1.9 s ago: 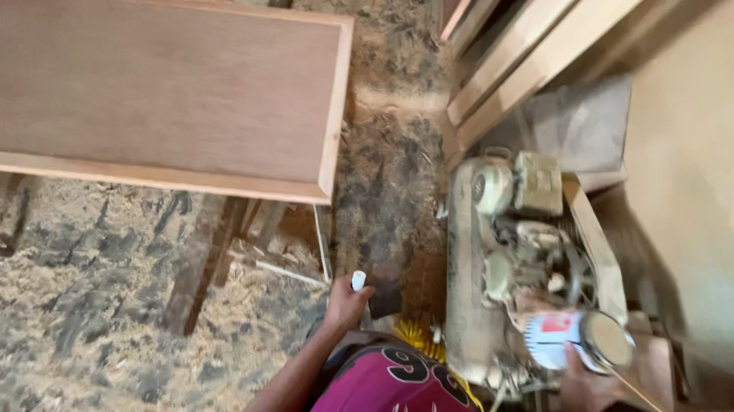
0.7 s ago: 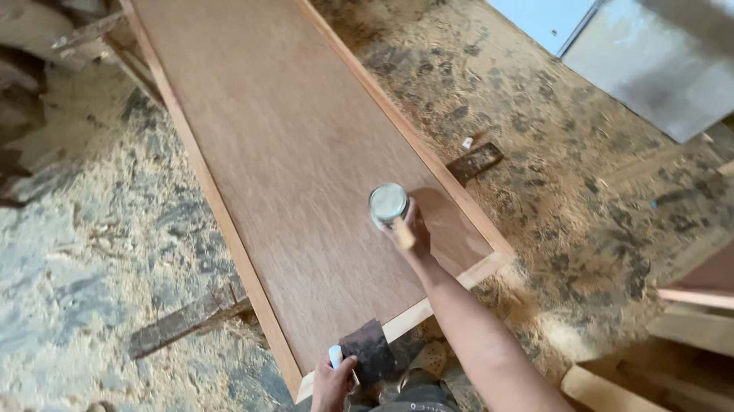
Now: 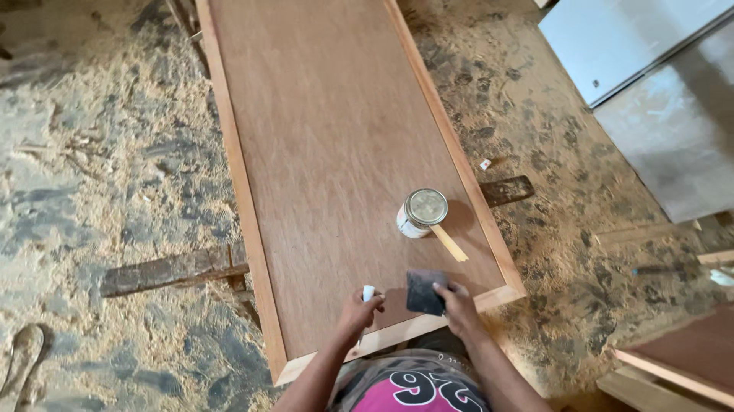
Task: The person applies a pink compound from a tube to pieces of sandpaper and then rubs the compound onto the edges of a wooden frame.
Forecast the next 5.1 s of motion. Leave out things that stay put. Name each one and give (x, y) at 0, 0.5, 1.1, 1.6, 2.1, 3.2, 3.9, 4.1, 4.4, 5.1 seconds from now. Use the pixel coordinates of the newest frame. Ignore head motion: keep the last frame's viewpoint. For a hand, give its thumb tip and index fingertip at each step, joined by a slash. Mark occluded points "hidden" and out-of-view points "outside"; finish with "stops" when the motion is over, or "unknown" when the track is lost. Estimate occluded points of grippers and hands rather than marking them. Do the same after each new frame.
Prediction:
white tube with red label: (367, 302) (386, 310) (363, 296) (341, 300) stops
dark square scraper sheet: (425, 293) (425, 268) (418, 271) (414, 286) (424, 291) (397, 299) (425, 322) (418, 313) (401, 319) (417, 318)
dark square scraper sheet with pink edge: hidden hidden hidden hidden hidden (436, 291) (458, 284) (446, 280) (423, 288) (446, 276)
left hand: (379, 299)/(379, 299) (396, 301)/(392, 290) (371, 293)/(361, 284) (394, 299)/(382, 273) (407, 300)/(413, 301) (379, 302)/(385, 301) (410, 303)/(413, 299) (407, 302)/(414, 299) (391, 305)/(400, 304) (404, 308)/(410, 306)
right hand: (432, 283)/(429, 281) (434, 273)/(442, 256) (424, 289)/(434, 261) (427, 288)/(427, 280) (447, 284)/(443, 282) (436, 300)/(424, 285) (454, 261)/(444, 286) (442, 250)/(428, 278) (423, 260)/(417, 263) (430, 237)/(420, 269)

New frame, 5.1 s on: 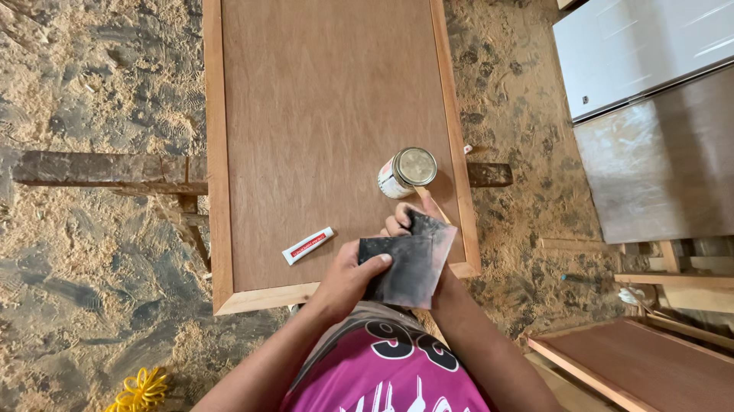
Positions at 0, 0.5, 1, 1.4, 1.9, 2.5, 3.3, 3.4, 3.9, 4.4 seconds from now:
dark square scraper sheet: (397, 271) (398, 275) (394, 273) (397, 258) (404, 266) (397, 248) (510, 319) (529, 350) (569, 361) (606, 411)
dark square scraper sheet with pink edge: (436, 237) (448, 248) (439, 257) (415, 313) (460, 267) (439, 283) (574, 356) (601, 353) (597, 398) (656, 394)
left hand: (387, 259)/(392, 259) (390, 262)/(396, 268) (383, 264)/(392, 265) (385, 246)/(393, 248) (394, 256)/(404, 254) (386, 237)/(396, 235) (504, 308)/(503, 319) (521, 324)/(513, 336) (569, 346)/(562, 354) (607, 386)/(599, 382)
right hand: (429, 194)/(411, 224) (423, 196)/(417, 228) (425, 209)/(411, 233) (417, 231)/(399, 241) (432, 203)/(418, 229) (452, 245)/(437, 259) (612, 312)/(604, 332) (653, 311)/(643, 330) (637, 356)/(631, 371) (709, 358)/(704, 376)

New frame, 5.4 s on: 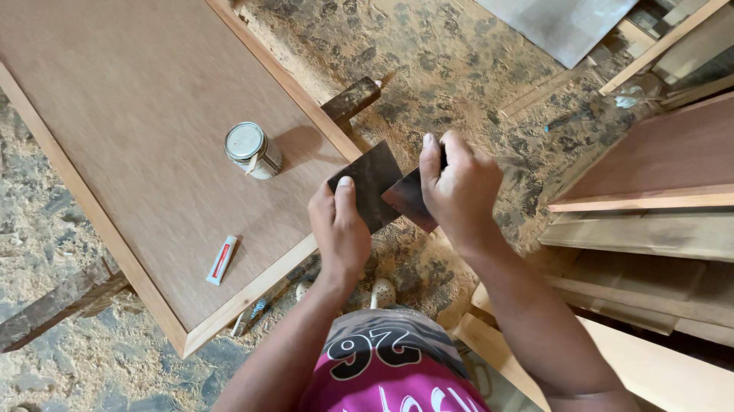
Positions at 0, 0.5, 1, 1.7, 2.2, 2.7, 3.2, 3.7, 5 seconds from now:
dark square scraper sheet: (368, 185) (370, 181) (374, 186) (392, 242) (371, 248) (329, 213) (370, 238) (457, 236) hidden
dark square scraper sheet with pink edge: (412, 199) (404, 202) (419, 217) (399, 188) (377, 221) (463, 204) (454, 222) (450, 206) (492, 219)
left hand: (345, 179)/(363, 187) (346, 180)/(357, 173) (339, 181)/(356, 180) (402, 211)/(410, 230) (371, 194)/(389, 191) (320, 201)/(328, 219) (357, 229)/(359, 221) (455, 266)/(467, 221) (460, 234)/(472, 194)
right hand: (428, 136)/(439, 160) (424, 139)/(433, 163) (442, 154)/(438, 179) (428, 122)/(425, 158) (404, 152)/(410, 183) (505, 165)/(492, 167) (472, 220)/(472, 219) (465, 218)/(455, 218) (495, 219)/(492, 202)

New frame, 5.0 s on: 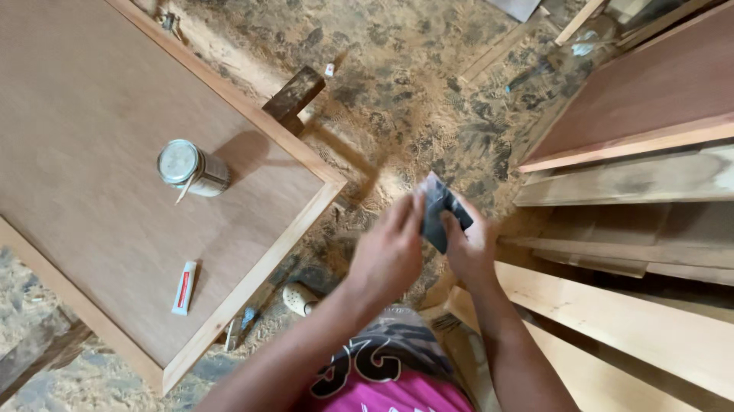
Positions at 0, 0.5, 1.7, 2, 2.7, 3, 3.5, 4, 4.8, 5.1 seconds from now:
dark square scraper sheet: hidden (411, 165) (415, 195) (416, 203) (381, 161) (367, 144) (365, 205) (392, 234) (377, 212) (390, 241)
dark square scraper sheet with pink edge: (442, 211) (441, 202) (446, 199) (436, 181) (444, 198) (427, 200) (446, 203) (413, 203) (458, 221) (435, 216)
left hand: (407, 236)/(411, 193) (403, 209)/(410, 162) (411, 214)/(412, 162) (423, 237)/(434, 190) (406, 208)/(420, 165) (362, 184)/(367, 149) (348, 196)/(350, 188) (373, 219)/(383, 221) (362, 194)/(366, 188) (386, 218)/(386, 213)
right hand: (444, 211)/(441, 192) (447, 208)/(447, 181) (448, 208)/(447, 180) (444, 199)/(442, 175) (444, 202)/(436, 178) (439, 201)/(438, 181) (457, 216)/(463, 190) (418, 204)/(412, 180) (470, 204)/(463, 198) (445, 204)/(435, 200)

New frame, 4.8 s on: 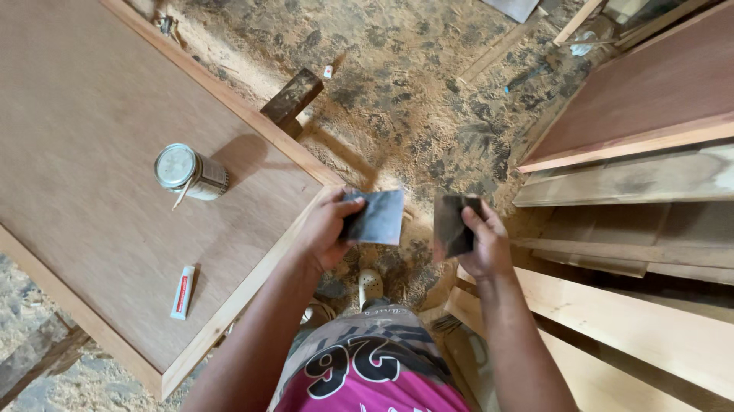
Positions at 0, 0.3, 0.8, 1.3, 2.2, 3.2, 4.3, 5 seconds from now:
dark square scraper sheet: (373, 217) (387, 247) (367, 218) (411, 222) (404, 219) (420, 206) (442, 202) (405, 179)
dark square scraper sheet with pink edge: (455, 225) (432, 221) (447, 210) (444, 195) (458, 191) (469, 188) (477, 182) (469, 191)
left hand: (358, 199)/(362, 193) (382, 223)/(383, 218) (361, 224)/(358, 202) (407, 255)/(415, 206) (392, 246)/(404, 200) (413, 233)/(426, 187) (428, 219)/(441, 179) (407, 204)/(415, 161)
right hand: (466, 208)/(460, 202) (442, 208)/(432, 204) (457, 205)/(458, 217) (452, 206)/(445, 204) (471, 194)/(467, 185) (479, 192)/(474, 184) (488, 190)/(485, 180) (488, 192)/(491, 181)

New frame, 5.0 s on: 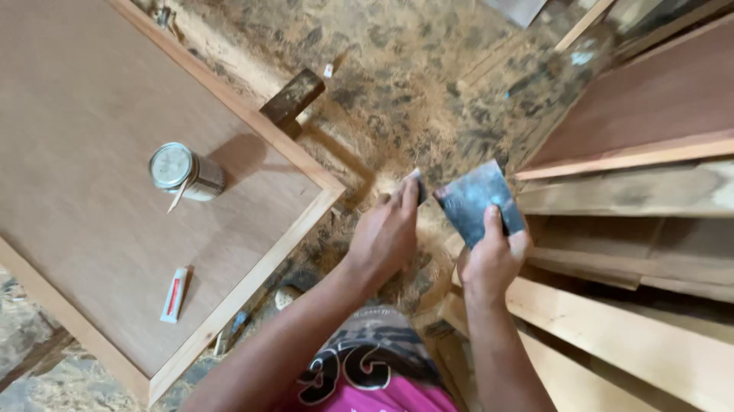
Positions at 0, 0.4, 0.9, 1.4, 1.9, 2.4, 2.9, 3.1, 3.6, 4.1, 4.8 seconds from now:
dark square scraper sheet: (415, 189) (455, 218) (432, 199) (421, 196) (456, 230) (422, 194) (412, 200) (451, 237) (429, 198) (415, 246) (416, 253)
dark square scraper sheet with pink edge: (478, 203) (495, 199) (503, 211) (492, 207) (485, 200) (485, 215) (460, 217) (438, 209) (457, 228) (486, 235) (472, 220)
left hand: (416, 214)/(426, 170) (442, 240)/(451, 199) (417, 218)/(431, 182) (409, 225)/(418, 191) (452, 238)/(457, 204) (408, 222)/(416, 185) (403, 228)/(410, 193) (437, 242)/(441, 203) (409, 228)/(426, 194) (404, 236)/(412, 226) (409, 249)/(415, 238)
right hand: (498, 205)/(501, 194) (505, 206)/(501, 193) (519, 216)/(530, 205) (509, 213)/(512, 200) (500, 213)/(491, 207) (497, 221)/(496, 210) (474, 222)/(473, 208) (458, 223)/(450, 218) (458, 226)/(462, 215) (504, 206)/(483, 232) (502, 172)/(493, 196)

